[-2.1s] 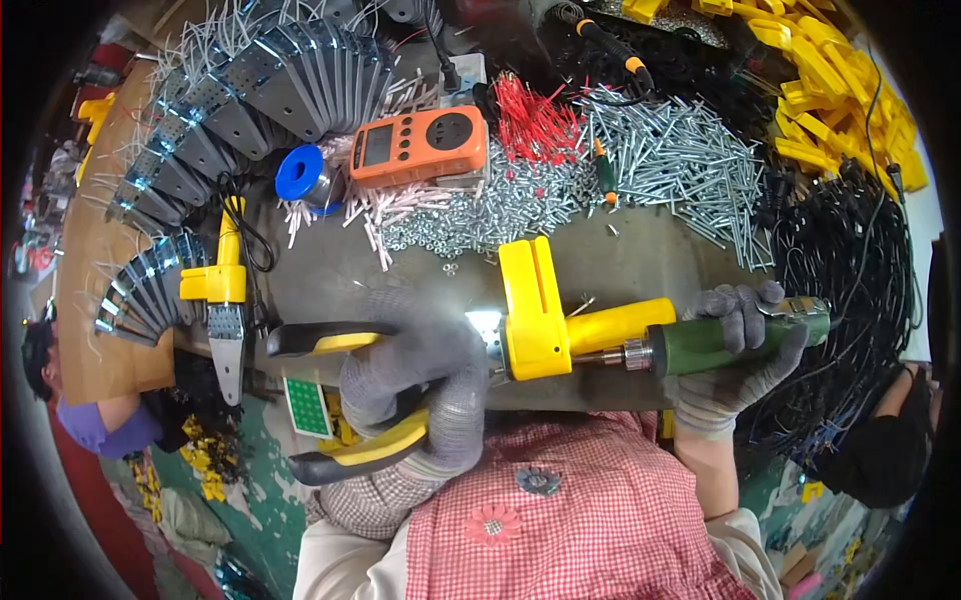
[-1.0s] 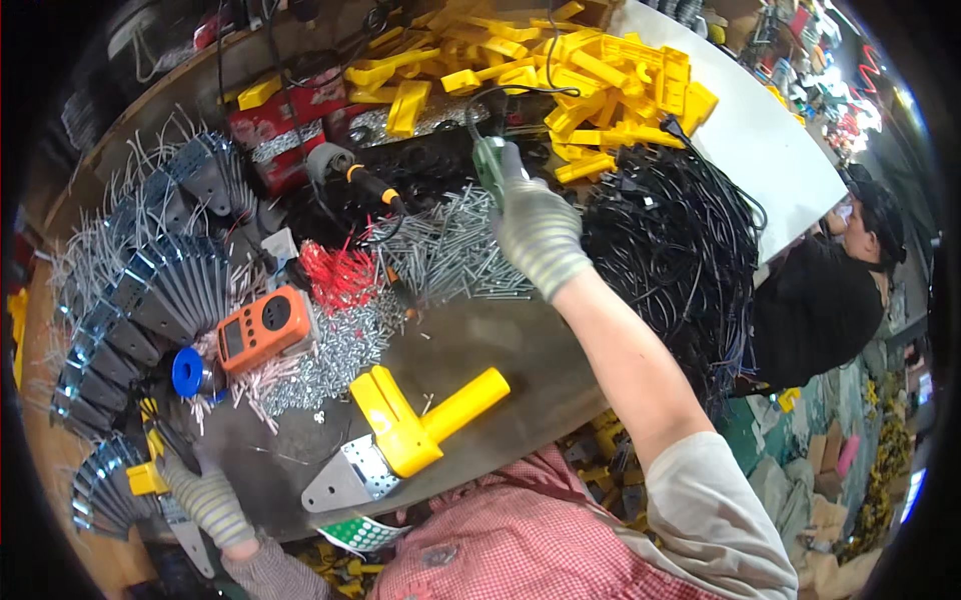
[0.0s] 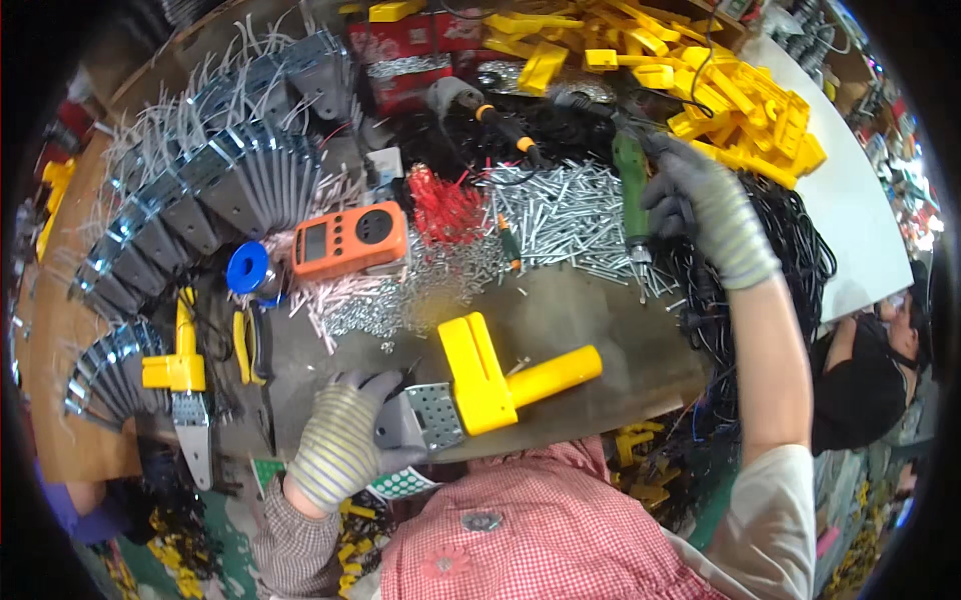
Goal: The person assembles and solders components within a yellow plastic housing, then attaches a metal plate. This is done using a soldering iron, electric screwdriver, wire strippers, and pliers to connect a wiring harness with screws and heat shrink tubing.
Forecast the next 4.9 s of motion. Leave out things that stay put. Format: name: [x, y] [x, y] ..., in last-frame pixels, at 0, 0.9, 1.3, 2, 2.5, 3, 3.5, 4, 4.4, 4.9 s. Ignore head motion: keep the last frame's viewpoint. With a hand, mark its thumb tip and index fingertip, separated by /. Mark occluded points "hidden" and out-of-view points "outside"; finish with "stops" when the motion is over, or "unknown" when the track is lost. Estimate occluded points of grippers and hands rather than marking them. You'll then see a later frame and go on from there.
yellow housing with metal plate: [480, 400] [442, 412] stops
black power cord: hidden [591, 245] [578, 256] [574, 253] [560, 254] [559, 255] [554, 249] [554, 248] [569, 242] [566, 248]
pale pink tubing sleeve: hidden [349, 349] [370, 372] [398, 373] [423, 373] [439, 375] [457, 377] [474, 399] [488, 416] [505, 438]
pale pink tubing sleeve: hidden hidden hidden hidden hidden hidden hidden [335, 337] [350, 355] [380, 368]
left hand: [413, 456]/[395, 384] [342, 360]/[334, 355] [355, 373]/[350, 363] [369, 376]/[370, 357] [427, 384]/[414, 368] [448, 392]/[451, 372] [447, 392]/[440, 376] [471, 403]/[466, 390] [340, 362]/[336, 355] [390, 383]/[386, 367]
right hand: [672, 153]/[654, 146] [545, 338]/[530, 314] [529, 399]/[511, 377] [489, 373]/[482, 357] [483, 372]/[477, 362] [479, 381]/[476, 381] [486, 376]/[482, 378] [499, 396]/[491, 365] [506, 385]/[508, 371] [477, 400]/[478, 385]

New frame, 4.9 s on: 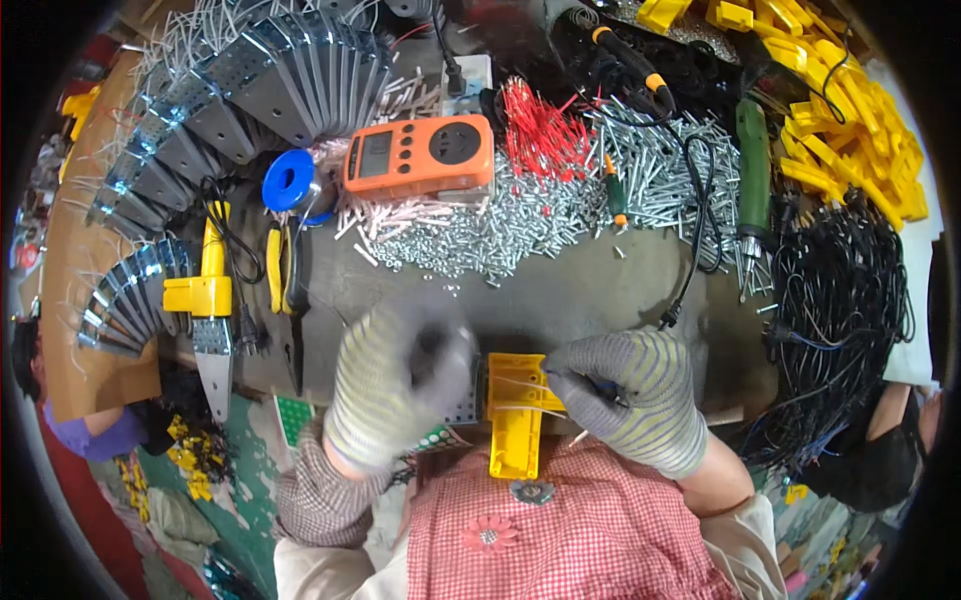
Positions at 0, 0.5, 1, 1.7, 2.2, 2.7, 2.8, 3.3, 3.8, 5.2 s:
black power cord: [703, 225] [705, 224] [699, 223] [703, 227] [712, 225] [712, 216] [715, 217] [706, 222] [688, 232] [681, 234]
pale pink tubing sleeve: [580, 438] hidden hidden [556, 384] hidden hidden hidden hidden hidden hidden
pale pink tubing sleeve: [441, 326] [502, 372] [555, 382] [570, 367] hidden hidden hidden hidden hidden hidden
red indicator light with leads: hidden hidden hidden hidden hidden hidden hidden [542, 287] [536, 363] [542, 392]
left hand: [450, 342]/[448, 323] [518, 386]/[520, 363] [540, 399]/[532, 379] [494, 427]/[482, 399] [547, 370]/[535, 362] [543, 184]/[552, 176] [544, 181]/[554, 176] [546, 316]/[511, 220] [500, 384]/[499, 365] [541, 403]/[530, 390]
right hand: [556, 386]/[561, 368] [559, 387]/[558, 368] [579, 388]/[578, 342] [570, 375]/[567, 356] [583, 370]/[586, 348] [650, 288]/[638, 286] [648, 294]/[640, 285] [566, 340]/[566, 324] [561, 374]/[561, 360] [580, 385]/[571, 373]

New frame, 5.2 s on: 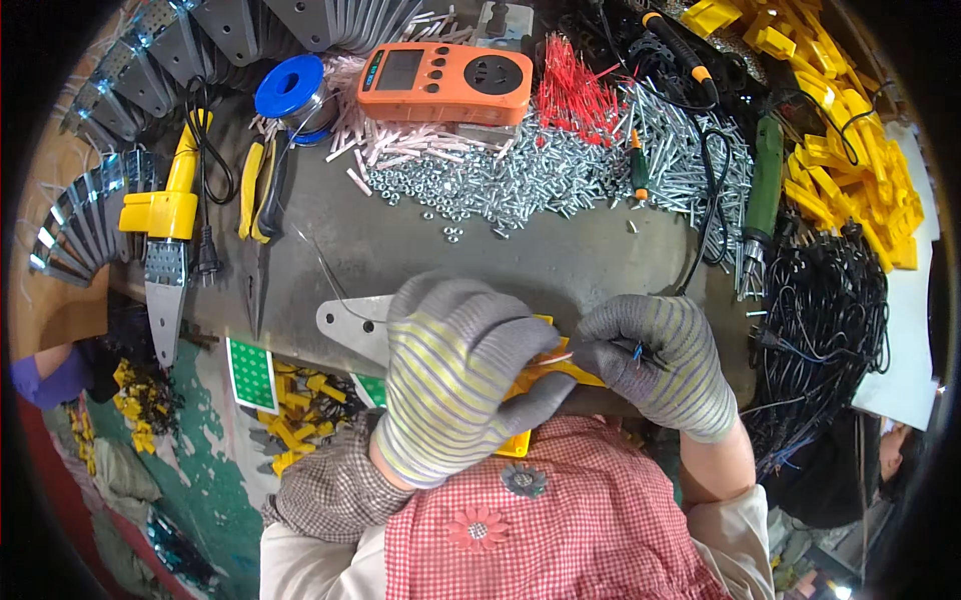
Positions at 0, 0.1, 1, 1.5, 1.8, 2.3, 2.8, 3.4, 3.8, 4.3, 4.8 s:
red indicator light with leads: [550, 357] [549, 356] [546, 347] [534, 357] hidden hidden hidden [490, 412] [517, 383] [551, 343] [578, 342]
left hand: [546, 370]/[541, 353] [550, 369]/[547, 351] [549, 360]/[548, 338] [547, 368]/[551, 353] [543, 363]/[541, 351] [542, 370]/[543, 353] [544, 378]/[543, 356] [491, 409]/[502, 392] [500, 380]/[521, 348] [548, 363]/[546, 340] [555, 359]/[557, 340]
right hand: [593, 354]/[583, 341] [589, 351]/[582, 340] [584, 366]/[588, 345] [590, 382]/[597, 377] [584, 379]/[591, 353] [583, 382]/[588, 359] [586, 398]/[585, 356] [538, 353]/[551, 333] [595, 349]/[602, 333] [590, 352]/[596, 332] [590, 355]/[591, 333]

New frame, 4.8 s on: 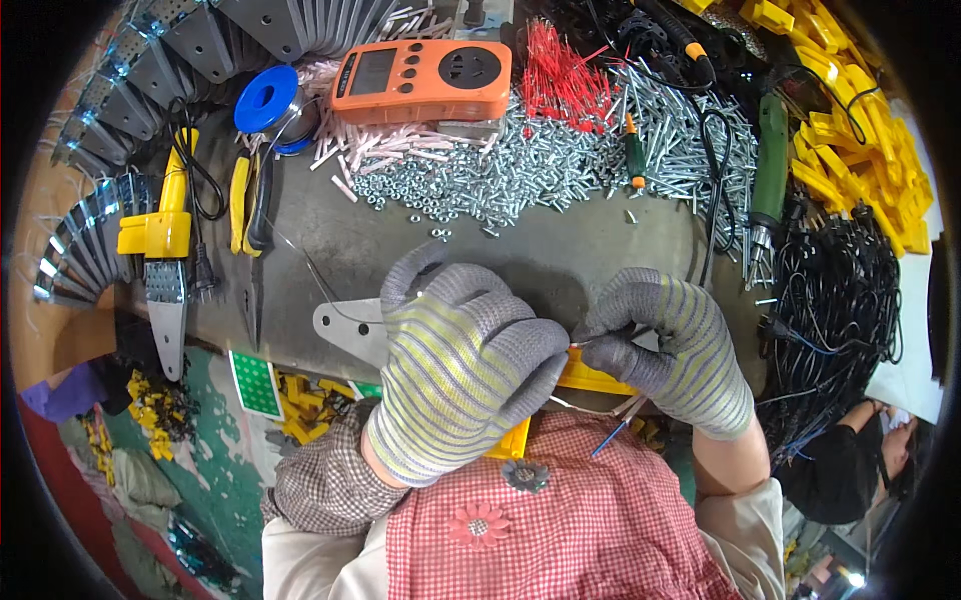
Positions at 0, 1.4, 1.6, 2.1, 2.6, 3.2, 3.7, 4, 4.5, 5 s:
black power cord: [716, 204] [725, 210] [722, 206] [719, 202] [725, 192] [690, 321] stops
red indicator light with leads: [574, 345] hidden hidden hidden hidden [505, 369] stops
black and orange soldering iron: [670, 24] [670, 24] [670, 24] [670, 24] [670, 24] [676, 26] [762, 203] [713, 228] [710, 227] [760, 247]
strand of solder wire: [314, 273] [314, 273] [314, 273] [314, 273] [314, 273] [336, 268] [363, 261] [371, 260] [365, 256] [340, 272]
left hand: [548, 365]/[549, 346] [546, 369]/[551, 347] [551, 375]/[553, 362] [540, 359]/[544, 349] [553, 376]/[548, 355] [394, 324]/[381, 309] [500, 359]/[519, 341] [507, 361]/[523, 346] [519, 368]/[535, 347] [480, 387]/[491, 370]
right hand: [584, 360]/[585, 336] [597, 366]/[602, 345] [598, 368]/[609, 351] [589, 364]/[607, 347] [581, 385]/[581, 366] [676, 41]/[663, 4] [800, 158]/[781, 148] [754, 168]/[725, 166] [748, 170]/[717, 167] [811, 198]/[778, 192]

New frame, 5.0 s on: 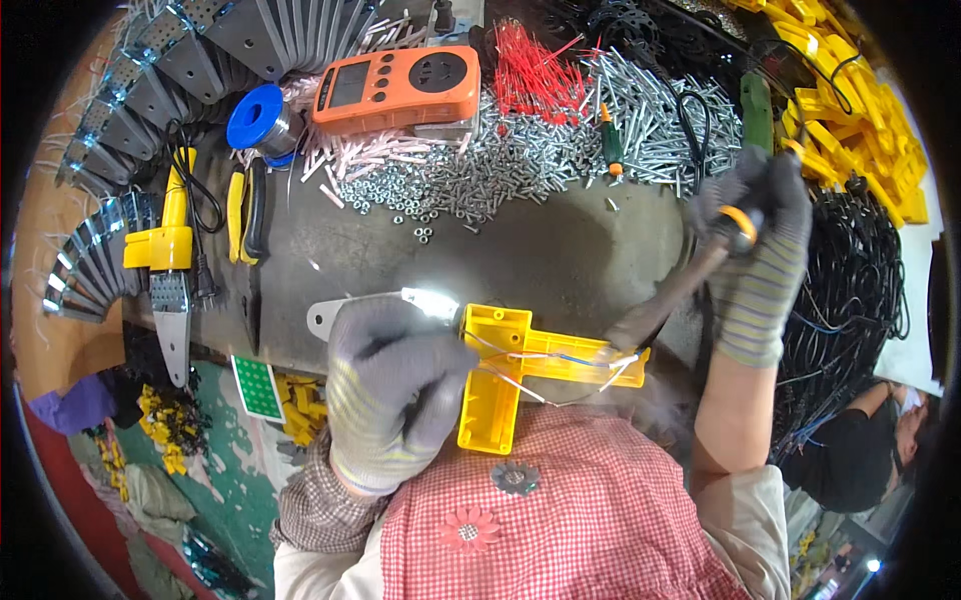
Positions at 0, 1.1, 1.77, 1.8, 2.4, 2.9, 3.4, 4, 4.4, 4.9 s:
yellow housing with metal plate: [493, 348] [493, 348] [493, 348] [493, 348] [493, 348] [493, 348] [493, 348] [493, 348] [511, 364] [518, 363]
black power cord: [695, 172] [695, 172] [695, 172] [695, 172] [695, 172] [695, 172] [705, 177] [715, 176] [715, 201] [715, 201]
pale pink tubing sleeve: [613, 379] [613, 379] [613, 379] [613, 379] [613, 379] [562, 371] [546, 366] [534, 363] [555, 399] [555, 399]
pale pink tubing sleeve: [623, 361] [623, 361] [623, 361] [623, 361] [623, 361] [569, 360] [570, 345] [562, 352] [560, 379] [560, 379]
red indicator light with leads: [498, 364] [498, 364] [498, 364] [498, 364] [498, 364] [523, 365] [516, 359] [508, 353] hidden hidden
black and orange soldering iron: [739, 219] [717, 295] [692, 39] [678, 25] [634, 9] stops
strand of solder wire: [318, 270] [338, 291] [322, 192] [322, 193] [371, 245] stops
small green and orange screwdriver: [611, 142] [611, 142] [611, 142] [611, 142] [611, 142] [611, 142] [611, 142] [611, 142] [615, 129] [753, 473]
left hand: [458, 376]/[466, 358] [508, 417]/[518, 399] [428, 232]/[438, 217] [431, 230]/[440, 215] [475, 340]/[495, 302] [520, 372]/[532, 349] [505, 376]/[523, 349] [483, 363]/[513, 332] [491, 353]/[536, 308] [490, 355]/[532, 312]
right hand: [791, 166]/[756, 164] [780, 248]/[741, 222] [717, 64]/[710, 37] [697, 45]/[693, 20] [641, 370]/[649, 347] [591, 376]/[592, 356] [579, 370]/[580, 353] [569, 373]/[582, 345] [595, 211]/[609, 160] [748, 401]/[777, 368]

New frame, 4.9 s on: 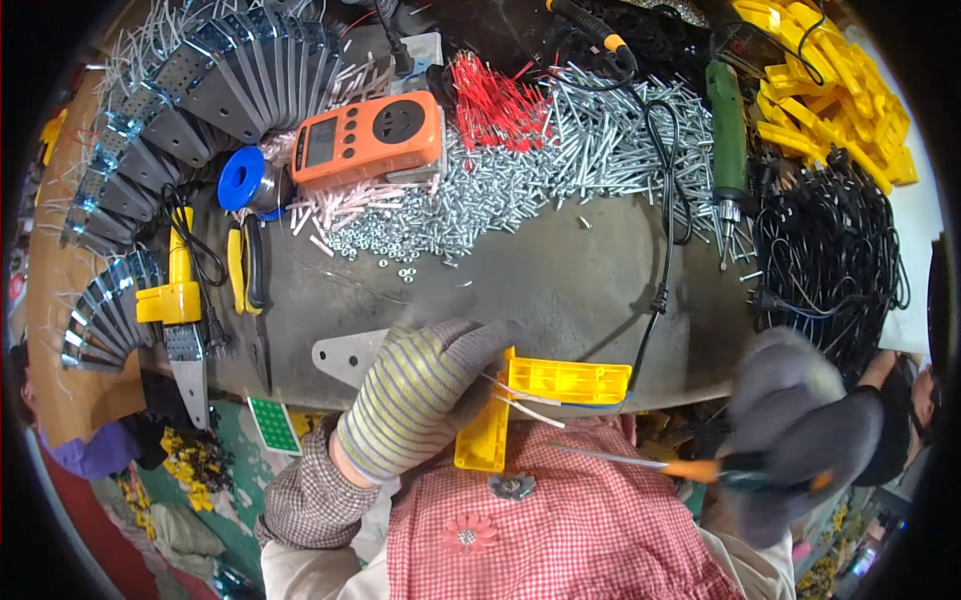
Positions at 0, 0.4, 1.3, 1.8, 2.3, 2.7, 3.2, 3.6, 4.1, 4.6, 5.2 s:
yellow housing with metal plate: [495, 387] [495, 385] [465, 397] [440, 407] [437, 349] [465, 328] [470, 328] [436, 333] [442, 319] [447, 326] [450, 329]
black power cord: [670, 210] [670, 210] [670, 210] [670, 210] [670, 210] [662, 210] [656, 199] [647, 217] [656, 233] [692, 216] [692, 216]
small green and orange screwdriver: [736, 472] [616, 381] hidden hidden [591, 164] stops
left hand: [477, 380]/[508, 337] [483, 379]/[515, 331] [591, 374]/[647, 291] [422, 378]/[434, 290] [409, 399]/[395, 315] [524, 420]/[517, 364] [461, 345]/[461, 329] [464, 411]/[460, 383] [477, 423]/[467, 398] [477, 425]/[459, 380] [468, 414]/[459, 385]
right hand: [726, 401]/[755, 365] [580, 400]/[592, 365] [572, 389]/[575, 387] [635, 355]/[624, 339] [640, 223]/[627, 196] [624, 337]/[633, 297] [610, 319]/[600, 303] [512, 360]/[500, 336] [492, 356]/[479, 338] [553, 340]/[520, 304] [806, 126]/[807, 112]

